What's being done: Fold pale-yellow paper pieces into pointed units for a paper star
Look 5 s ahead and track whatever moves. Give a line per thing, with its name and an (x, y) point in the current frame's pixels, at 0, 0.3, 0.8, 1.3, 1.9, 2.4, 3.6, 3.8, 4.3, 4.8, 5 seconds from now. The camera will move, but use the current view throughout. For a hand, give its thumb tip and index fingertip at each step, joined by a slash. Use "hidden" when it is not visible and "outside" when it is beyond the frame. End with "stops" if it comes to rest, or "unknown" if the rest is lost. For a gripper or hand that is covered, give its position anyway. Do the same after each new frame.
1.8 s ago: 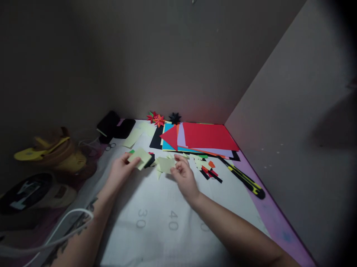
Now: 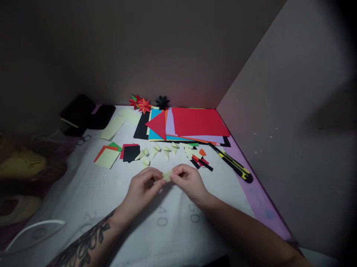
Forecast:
left hand: (165, 181)/(163, 181) (165, 181)/(161, 185) (164, 181)/(160, 188) (164, 182)/(159, 189) (163, 182)/(159, 189) (163, 181)/(159, 189) (164, 179)/(161, 181) (163, 177)/(159, 181) (160, 177)/(155, 182) stops
right hand: (170, 175)/(175, 178) (170, 177)/(175, 179) (169, 177)/(175, 179) (169, 177)/(175, 179) (168, 177)/(174, 173) (169, 177)/(174, 174) (174, 172)/(181, 170) (175, 172)/(181, 171) (174, 174)/(181, 174) stops

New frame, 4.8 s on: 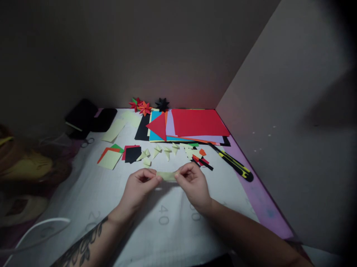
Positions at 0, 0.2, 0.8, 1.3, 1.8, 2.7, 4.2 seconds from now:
pale-yellow paper piece: (167, 177) (167, 177) (170, 179) (168, 172) (169, 176) (158, 186) (160, 176)
left hand: (161, 177)/(155, 181) (162, 178)/(155, 182) (166, 185)/(164, 176) (166, 180)/(160, 174) (167, 184)/(160, 178) (159, 174)/(158, 177) (153, 167)/(153, 173)
right hand: (175, 175)/(182, 174) (176, 174)/(182, 175) (177, 172)/(184, 170) (165, 178)/(167, 177) (177, 164)/(180, 167) (167, 187)/(169, 192) (169, 181)/(169, 173)

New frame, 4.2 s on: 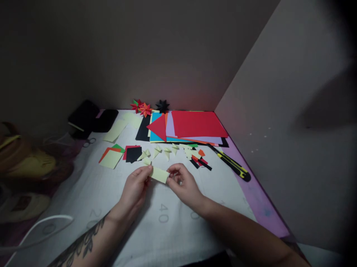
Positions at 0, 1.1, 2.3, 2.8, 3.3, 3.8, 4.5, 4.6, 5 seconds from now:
left hand: (153, 166)/(153, 172) (156, 168)/(154, 174) (160, 173)/(156, 170) (155, 185)/(164, 180) (152, 191)/(163, 186) (152, 194)/(162, 187) (155, 195)/(165, 184) stops
right hand: (169, 180)/(169, 172) (172, 182)/(164, 176) (174, 179)/(167, 176) (174, 178)/(169, 184) (170, 177)/(167, 181) (166, 173)/(166, 177) stops

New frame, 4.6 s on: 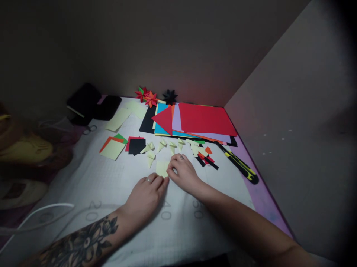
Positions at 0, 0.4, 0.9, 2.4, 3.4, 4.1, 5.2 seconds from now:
left hand: (158, 190)/(167, 180) (159, 190)/(167, 180) (159, 190)/(166, 181) (157, 183)/(164, 182) (163, 174)/(163, 176) (163, 170)/(161, 174) (162, 170)/(160, 174)
right hand: (170, 168)/(170, 172) (170, 169)/(170, 172) (170, 169)/(170, 171) (178, 182)/(166, 177) (178, 182)/(166, 180) (177, 182)/(165, 180) (177, 181)/(166, 177)

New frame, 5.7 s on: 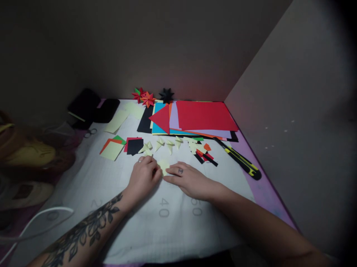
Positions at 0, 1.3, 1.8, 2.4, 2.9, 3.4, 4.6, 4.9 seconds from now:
pale-yellow paper piece: (164, 166) (164, 168) (162, 168) (161, 168) (162, 168) (171, 181) (164, 167) (163, 167)
left hand: (159, 169)/(158, 173) (158, 172)/(159, 168) (152, 170)/(151, 165) (151, 170)/(152, 167) (149, 165)/(150, 160) (164, 178)/(162, 178) (153, 184)/(166, 176) (153, 183)/(166, 175)
right hand: (175, 181)/(163, 179) (174, 181)/(163, 179) (175, 182)/(163, 179) (173, 188)/(165, 183) (175, 177)/(168, 175) (169, 174)/(167, 163) (174, 170)/(166, 171) (172, 169)/(165, 169)

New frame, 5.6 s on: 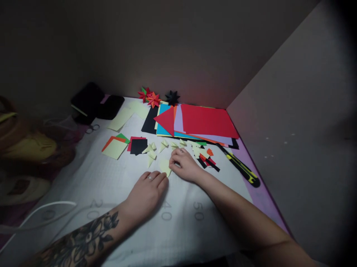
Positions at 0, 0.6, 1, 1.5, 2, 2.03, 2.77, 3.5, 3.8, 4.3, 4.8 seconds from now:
left hand: (160, 186)/(169, 181) (160, 188)/(171, 178) (159, 188)/(170, 176) (160, 188)/(169, 179) (161, 187)/(170, 176) (161, 187)/(170, 176) (161, 185)/(169, 179) (163, 183)/(171, 175) (164, 183)/(171, 177) (164, 184)/(170, 181) (170, 197)/(170, 186)
right hand: (171, 164)/(171, 167) (171, 164)/(171, 166) (171, 164)/(171, 166) (170, 163)/(170, 165) (170, 163)/(170, 165) (170, 163)/(170, 165) (170, 163)/(170, 165) (170, 163)/(170, 165) (169, 163)/(170, 164) (169, 162)/(170, 162) (181, 170)/(170, 164)

